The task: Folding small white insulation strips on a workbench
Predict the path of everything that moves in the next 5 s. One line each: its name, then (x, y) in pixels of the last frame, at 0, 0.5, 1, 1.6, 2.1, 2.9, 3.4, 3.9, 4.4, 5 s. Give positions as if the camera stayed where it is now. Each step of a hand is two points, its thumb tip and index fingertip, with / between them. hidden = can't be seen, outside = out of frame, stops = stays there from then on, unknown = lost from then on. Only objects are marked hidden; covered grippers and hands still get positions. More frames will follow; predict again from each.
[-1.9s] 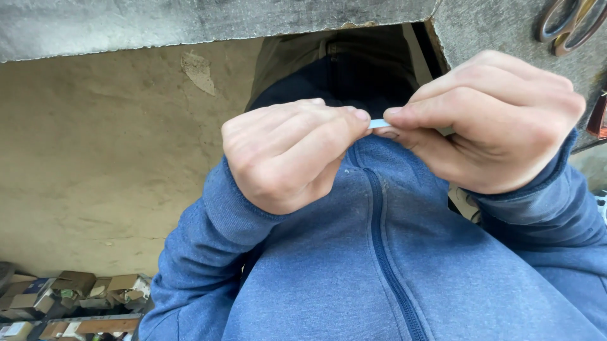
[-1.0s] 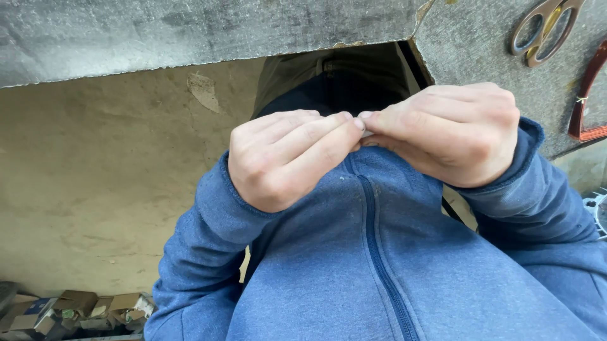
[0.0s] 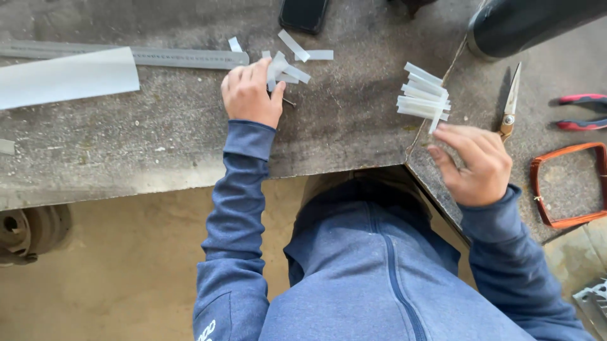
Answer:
small white insulation strip: hidden (281, 57) (335, 119) (385, 203) (383, 204) (393, 229) (378, 280) (380, 280) (391, 260) (390, 256)
left hand: (280, 87)/(267, 61) (273, 64)/(272, 60) (324, 115)/(325, 116) (378, 207)/(382, 197) (388, 206)/(388, 198) (385, 236)/(387, 227) (363, 282)/(359, 281) (364, 275)/(357, 280) (392, 263)/(378, 262) (382, 258)/(388, 252)
right hand: (429, 145)/(434, 132) (434, 165)/(433, 160) (423, 173)/(426, 150) (387, 207)/(392, 202) (387, 204)/(389, 199) (401, 225)/(403, 228) (386, 275)/(389, 281) (396, 276)/(399, 282) (390, 267)/(391, 259) (399, 256)/(393, 253)

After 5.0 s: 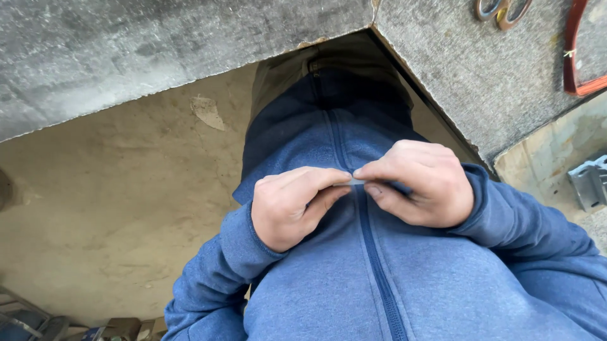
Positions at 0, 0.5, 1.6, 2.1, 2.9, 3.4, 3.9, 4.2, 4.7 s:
small white insulation strip: (355, 182) (349, 175) (350, 182) (365, 179) (350, 181) (337, 163) (324, 111) outside outside
left hand: (345, 186)/(351, 178) (345, 175)/(348, 171) (333, 180)/(337, 184) (336, 180)/(340, 180) (336, 183)/(347, 176) (319, 165)/(331, 159) (295, 121)/(294, 117) outside outside
right hand: (368, 181)/(359, 177) (355, 172)/(351, 172) (361, 177)/(364, 180) (369, 178)/(388, 168) (352, 182)/(351, 180) (356, 164)/(346, 161) (352, 108)/(350, 105) outside outside

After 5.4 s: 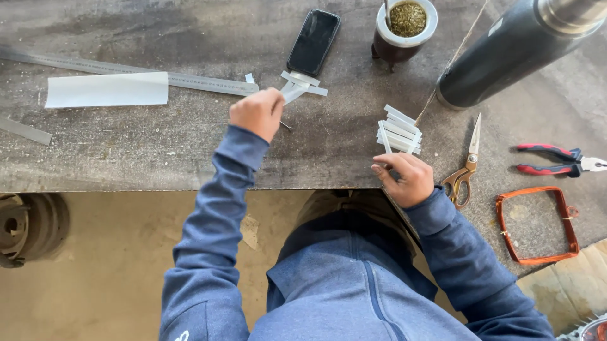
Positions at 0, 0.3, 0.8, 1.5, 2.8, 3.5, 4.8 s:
small white insulation strip: (285, 91) (362, 190) (350, 211) (342, 207) (325, 260) (326, 219) (346, 211)
left hand: (283, 100)/(280, 103) (338, 194)/(347, 188) (346, 219)/(346, 207) (349, 212)/(348, 203) (308, 256)/(305, 258) (311, 225)/(310, 222) (342, 210)/(346, 204)
right hand: (374, 163)/(374, 159) (358, 196)/(359, 184) (354, 216)/(357, 212) (351, 204)/(351, 200) (352, 260)/(340, 259) (343, 228)/(347, 205) (352, 208)/(350, 206)

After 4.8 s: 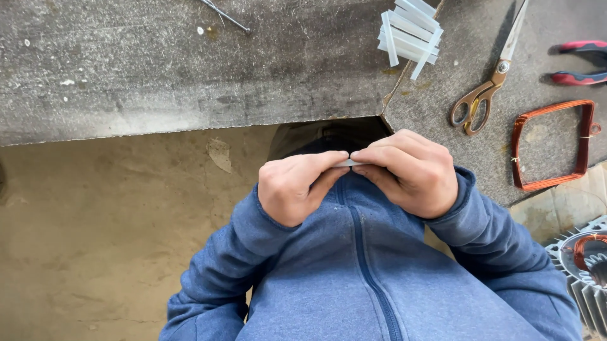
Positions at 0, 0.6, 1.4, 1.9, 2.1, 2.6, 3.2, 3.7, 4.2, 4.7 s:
small white insulation strip: (349, 163) (361, 162) (360, 168) (350, 166) (350, 166) (350, 150) (350, 137) (429, 3) stops
small white insulation strip: hidden hidden hidden hidden hidden hidden hidden outside (308, 36) (351, 138)
left hand: (344, 163)/(350, 155) (339, 158)/(340, 153) (329, 160)/(326, 160) (336, 160)/(339, 157) (334, 157)/(338, 155) (343, 143)/(346, 138) (336, 138)/(338, 133) outside (293, 64)/(296, 47) (347, 142)/(351, 133)
right hand: (357, 159)/(355, 158) (349, 151)/(352, 152) (345, 180)/(393, 170) (344, 163)/(345, 155) (351, 168)/(348, 152) (351, 141)/(352, 134) (367, 142)/(363, 137) (405, 69)/(405, 67) (385, 90)/(396, 69) (360, 134)/(361, 127)

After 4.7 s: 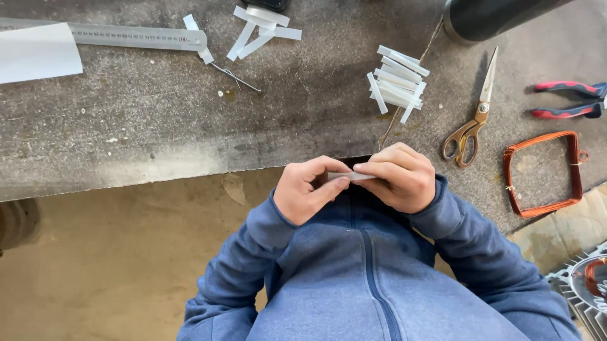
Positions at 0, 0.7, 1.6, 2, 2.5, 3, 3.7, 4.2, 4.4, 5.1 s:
small white insulation strip: (350, 176) (353, 172) (355, 198) (358, 188) (352, 204) (346, 215) (361, 185) (348, 186) stops
left hand: (347, 180)/(350, 172) (349, 177)/(350, 167) (337, 198)/(349, 197) (338, 192)/(343, 193) (350, 202)/(350, 199) (332, 215)/(331, 216) (345, 197)/(339, 180) (339, 190)/(341, 179) (343, 187)/(343, 181) (346, 185)/(347, 184)
right hand: (357, 173)/(357, 167) (356, 175)/(359, 166) (366, 193)/(371, 199) (358, 193)/(371, 175) (360, 200)/(360, 202) (362, 210)/(365, 211) (358, 185)/(357, 183) (352, 186)/(349, 180) (353, 184)/(350, 181) (350, 184)/(349, 186)

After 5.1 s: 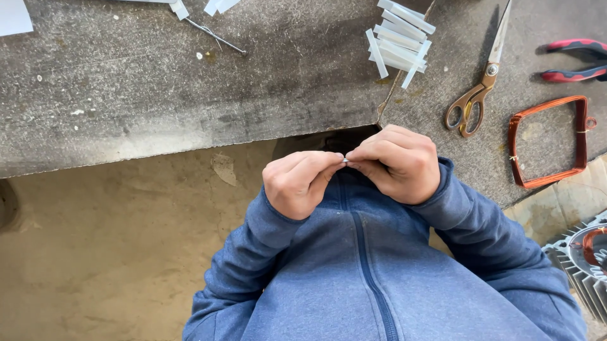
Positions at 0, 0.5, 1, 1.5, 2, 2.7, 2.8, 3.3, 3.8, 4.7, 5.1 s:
small white insulation strip: (345, 162) (336, 170) (346, 165) (345, 157) (398, 54) hidden hidden hidden hidden hidden hidden
small white insulation strip: (212, 6) (212, 6) (212, 6) (212, 6) (212, 6) outside outside (354, 137) (362, 155) (365, 147) (378, 179)
left hand: (344, 157)/(344, 156) (325, 170)/(326, 166) (327, 168)/(325, 165) (333, 160)/(341, 154) (263, 46)/(254, 15) (224, 2)/outside (227, 5)/outside (351, 140)/(357, 139) (348, 156)/(350, 140) (354, 146)/(357, 144) (356, 174)/(368, 179)
right hand: (349, 156)/(347, 158) (349, 163)/(351, 167) (352, 166)/(365, 157) (351, 157)/(349, 157) (413, 65)/(413, 57) (393, 84)/(394, 79) (394, 89)/(393, 86) (364, 137)/(365, 124) (356, 159)/(357, 148) (359, 146)/(363, 144) (373, 177)/(381, 181)

